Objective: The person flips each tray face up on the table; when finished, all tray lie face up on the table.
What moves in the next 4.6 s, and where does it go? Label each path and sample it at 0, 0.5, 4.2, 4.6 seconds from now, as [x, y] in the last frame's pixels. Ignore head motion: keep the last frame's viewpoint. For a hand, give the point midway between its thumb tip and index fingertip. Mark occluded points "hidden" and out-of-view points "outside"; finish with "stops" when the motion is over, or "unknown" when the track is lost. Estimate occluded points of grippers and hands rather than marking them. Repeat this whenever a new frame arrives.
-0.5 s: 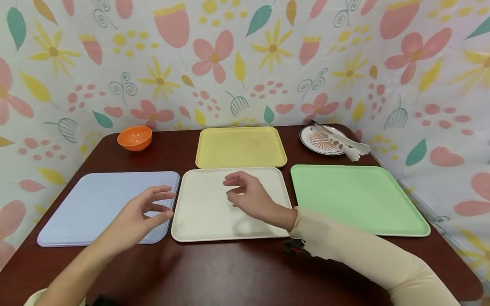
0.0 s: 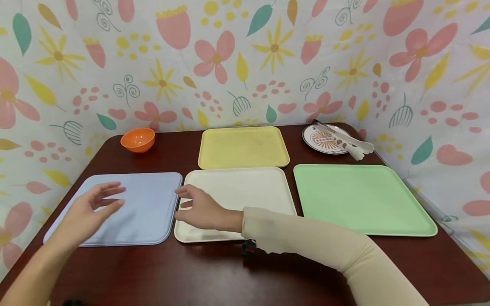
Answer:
light blue tray: [117, 208] [117, 208] [83, 174] [89, 172]
left hand: [131, 192] [63, 198] [36, 134] [52, 128]
right hand: [183, 203] [165, 204] [155, 209] [155, 187]

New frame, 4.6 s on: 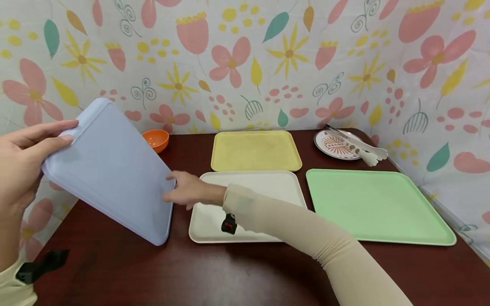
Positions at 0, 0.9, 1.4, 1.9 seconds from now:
light blue tray: [114, 171] [144, 175] [156, 181] hidden
left hand: [82, 128] [124, 121] [148, 120] unknown
right hand: [172, 188] [139, 99] [145, 111] unknown

